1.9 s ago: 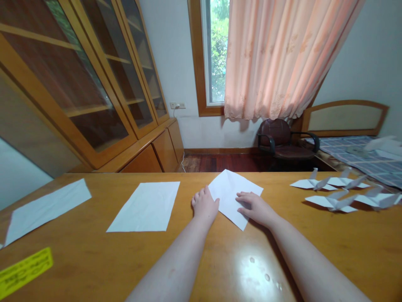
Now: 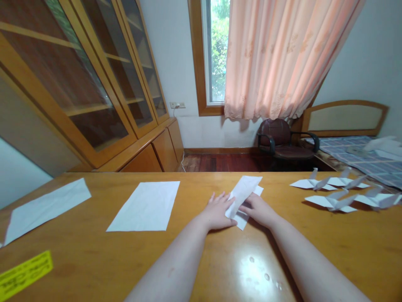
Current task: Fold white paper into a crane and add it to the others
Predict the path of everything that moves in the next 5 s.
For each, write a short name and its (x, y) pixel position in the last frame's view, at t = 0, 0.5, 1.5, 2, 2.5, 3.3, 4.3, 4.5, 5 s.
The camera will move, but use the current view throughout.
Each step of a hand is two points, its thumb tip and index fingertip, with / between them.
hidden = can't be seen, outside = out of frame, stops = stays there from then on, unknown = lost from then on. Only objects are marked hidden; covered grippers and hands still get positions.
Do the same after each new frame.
left hand: (237, 225)/(237, 198) (238, 212)/(243, 203) (239, 224)/(236, 197) unknown
right hand: (238, 208)/(233, 201) (242, 200)/(235, 197) (242, 198)/(239, 199) (242, 201)/(236, 198) (241, 202)/(235, 196) (238, 211)/(232, 201) (238, 207)/(234, 196) (242, 200)/(237, 192) (246, 195)/(241, 196)

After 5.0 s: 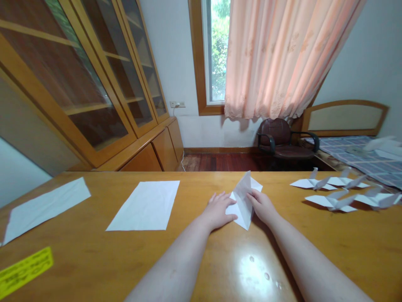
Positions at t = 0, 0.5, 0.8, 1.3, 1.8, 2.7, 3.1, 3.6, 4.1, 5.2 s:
left hand: (238, 219)/(237, 202) (239, 220)/(234, 196) (240, 222)/(235, 195) (235, 206)/(232, 192) (224, 208)/(230, 192) (225, 202)/(230, 192) (225, 202)/(233, 195) (227, 204)/(234, 199) (230, 207)/(234, 199) (232, 210)/(240, 208)
right hand: (246, 194)/(241, 195) (243, 198)/(236, 191) (238, 207)/(233, 196) (236, 213)/(231, 199) (237, 215)/(229, 200) (238, 213)/(231, 202) (241, 200)/(235, 202) (249, 189)/(249, 200) (250, 191)/(252, 202) (244, 197)/(243, 200)

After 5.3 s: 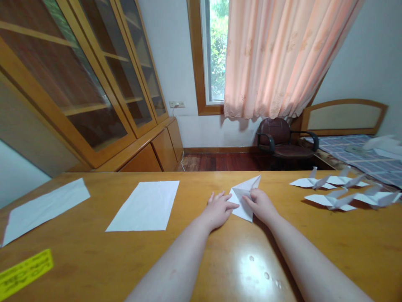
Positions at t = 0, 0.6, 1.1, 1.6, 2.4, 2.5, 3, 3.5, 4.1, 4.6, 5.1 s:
white origami paper: (242, 199) (240, 201) (239, 201) (239, 201) (239, 202) (240, 203) (241, 202) (237, 204) (235, 205) (235, 208) (236, 209)
left hand: (232, 209)/(240, 207) (232, 211)/(234, 197) (232, 211)/(230, 189) (231, 209)/(231, 191) (231, 210)/(233, 194) (231, 211)/(233, 194) (232, 211)/(233, 195) (237, 214)/(234, 197) (232, 209)/(233, 195) stops
right hand: (243, 196)/(244, 203) (240, 202)/(235, 200) (238, 205)/(233, 201) (238, 205)/(232, 203) (240, 203)/(236, 204) (243, 200)/(240, 206) (256, 189)/(259, 203) (241, 203)/(237, 198) (237, 211)/(232, 195) (235, 216)/(229, 196) (238, 229)/(229, 198)

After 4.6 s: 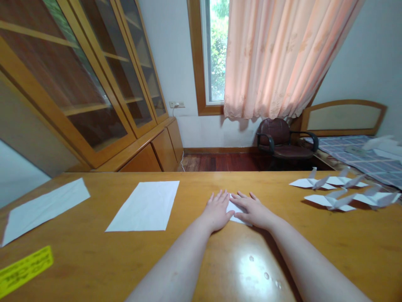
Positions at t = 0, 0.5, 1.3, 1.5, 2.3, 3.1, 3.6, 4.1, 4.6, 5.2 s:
left hand: (235, 212)/(231, 194) (234, 207)/(230, 194) (227, 201)/(227, 199) (231, 205)/(228, 199) (232, 203)/(233, 202) stops
right hand: (235, 216)/(228, 197) (238, 230)/(229, 198) (241, 201)/(238, 203) (241, 200)/(240, 204) (243, 196)/(243, 202) (242, 198)/(240, 200) (239, 203)/(237, 195) (238, 203)/(237, 196) (238, 203)/(236, 198) (238, 204)/(237, 199)

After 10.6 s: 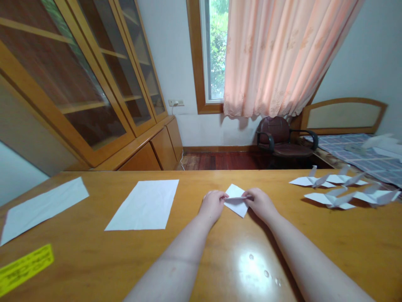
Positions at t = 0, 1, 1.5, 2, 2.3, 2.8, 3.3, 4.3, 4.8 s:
left hand: (223, 199)/(229, 198) (222, 199)/(226, 197) (231, 207)/(232, 194) (234, 209)/(230, 193) (239, 220)/(235, 197) (234, 203)/(234, 199) (229, 201)/(232, 199) (224, 199)/(222, 202) (231, 206)/(235, 200)
right hand: (246, 199)/(242, 199) (243, 197)/(238, 195) (237, 206)/(231, 195) (239, 203)/(237, 191) (241, 200)/(238, 196) (237, 207)/(235, 197) (241, 201)/(237, 201) (239, 202)/(243, 204) (240, 201)/(240, 195)

